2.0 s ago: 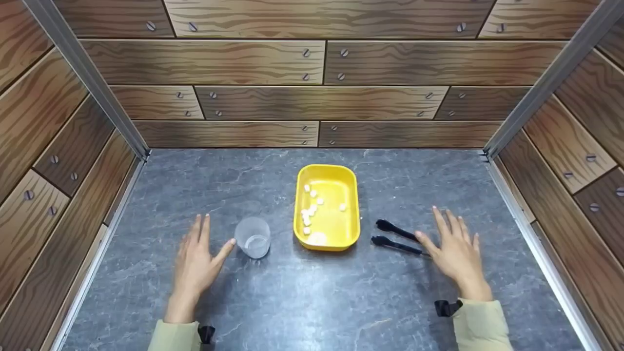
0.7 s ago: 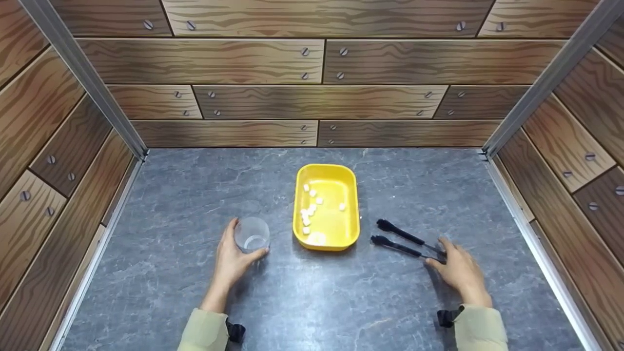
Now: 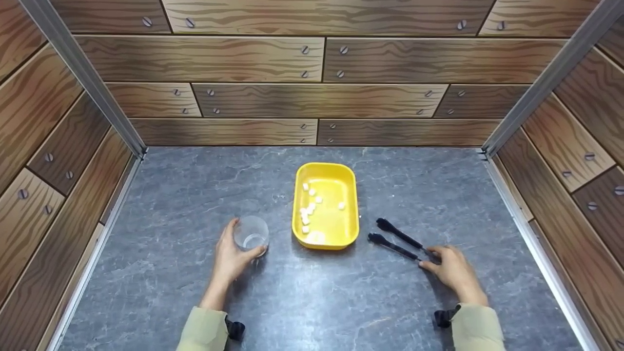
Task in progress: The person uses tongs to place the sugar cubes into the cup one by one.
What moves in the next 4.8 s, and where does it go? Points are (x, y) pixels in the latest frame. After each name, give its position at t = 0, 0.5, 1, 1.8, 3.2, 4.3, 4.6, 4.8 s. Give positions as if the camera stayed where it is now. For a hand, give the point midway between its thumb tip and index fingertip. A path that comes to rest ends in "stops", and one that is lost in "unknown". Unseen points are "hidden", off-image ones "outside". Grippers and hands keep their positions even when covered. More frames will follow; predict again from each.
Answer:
black tongs: (403, 243) (404, 243) (405, 244) (408, 227) (345, 228) (331, 232) stops
right hand: (429, 258) (429, 260) (430, 265) (431, 245) (372, 239) (359, 238) stops

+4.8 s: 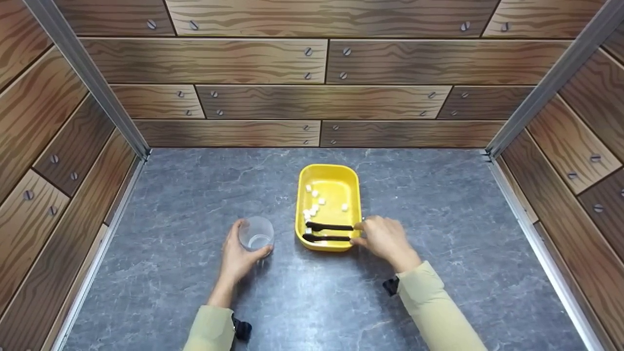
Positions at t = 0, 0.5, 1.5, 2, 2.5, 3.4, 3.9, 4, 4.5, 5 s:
black tongs: (333, 233) (334, 233) (333, 230) (333, 223) (326, 215) (290, 225) (310, 214) (318, 209) (334, 220) (331, 228)
white sugar cube: (308, 230) (308, 231) hidden hidden hidden hidden (253, 245) stops
right hand: (360, 239) (359, 238) (362, 242) (361, 235) (354, 230) (325, 242) (340, 228) (347, 224) (361, 234) (359, 241)

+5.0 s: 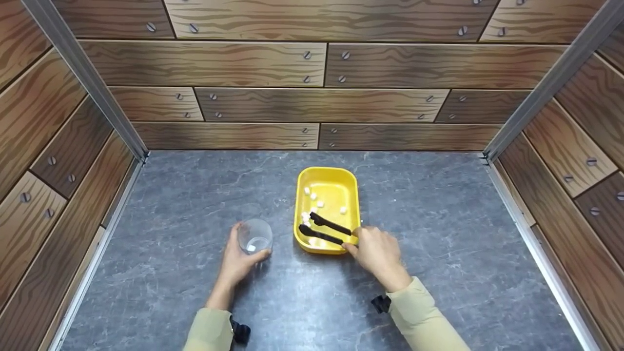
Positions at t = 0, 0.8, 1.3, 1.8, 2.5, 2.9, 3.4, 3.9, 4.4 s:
black tongs: (330, 231) (328, 233) (327, 232) (327, 234) (328, 232) (330, 230) (328, 222) (317, 219) (297, 227)
right hand: (357, 244) (354, 248) (354, 245) (352, 245) (355, 245) (357, 245) (356, 236) (345, 235) (328, 245)

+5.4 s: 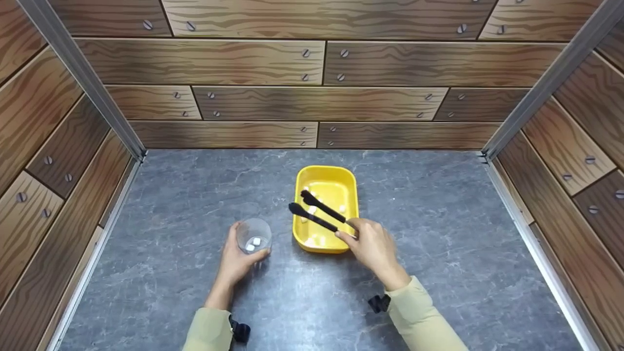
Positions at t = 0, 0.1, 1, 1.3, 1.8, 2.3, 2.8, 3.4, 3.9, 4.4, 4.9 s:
black tongs: (322, 214) (325, 215) (328, 227) (328, 227) (327, 229) (327, 226) (328, 228) (326, 226) stops

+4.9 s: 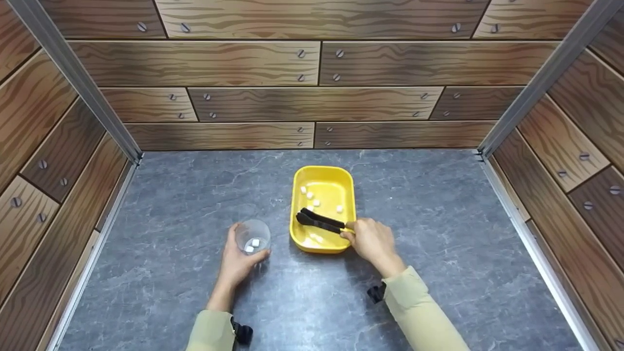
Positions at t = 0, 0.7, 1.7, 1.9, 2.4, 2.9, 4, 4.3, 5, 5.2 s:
black tongs: (324, 222) (326, 219) (296, 225) (290, 229) (301, 221) (324, 218) stops
right hand: (351, 234) (353, 236) (328, 240) (322, 244) (332, 237) (353, 233) stops

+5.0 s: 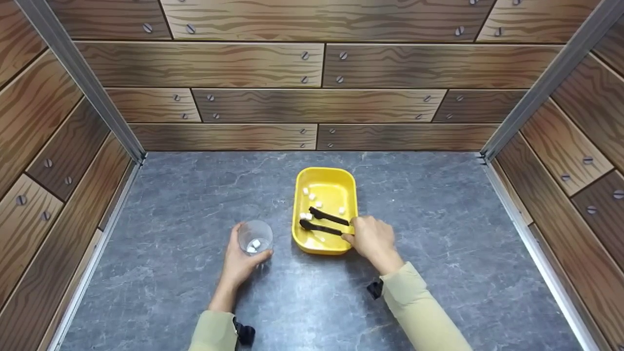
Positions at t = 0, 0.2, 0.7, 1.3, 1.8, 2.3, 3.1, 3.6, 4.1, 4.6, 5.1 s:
black tongs: (329, 223) (328, 223) (328, 225) (327, 226) (328, 224) (328, 223) (321, 221) (296, 229) (298, 226) (321, 214) (336, 216)
white sugar cube: (308, 216) (308, 216) (308, 219) hidden hidden hidden hidden hidden (264, 240) stops
right hand: (356, 238) (355, 237) (356, 241) (354, 239) (354, 237) (355, 238) (349, 236) (326, 245) (329, 241) (349, 226) (362, 227)

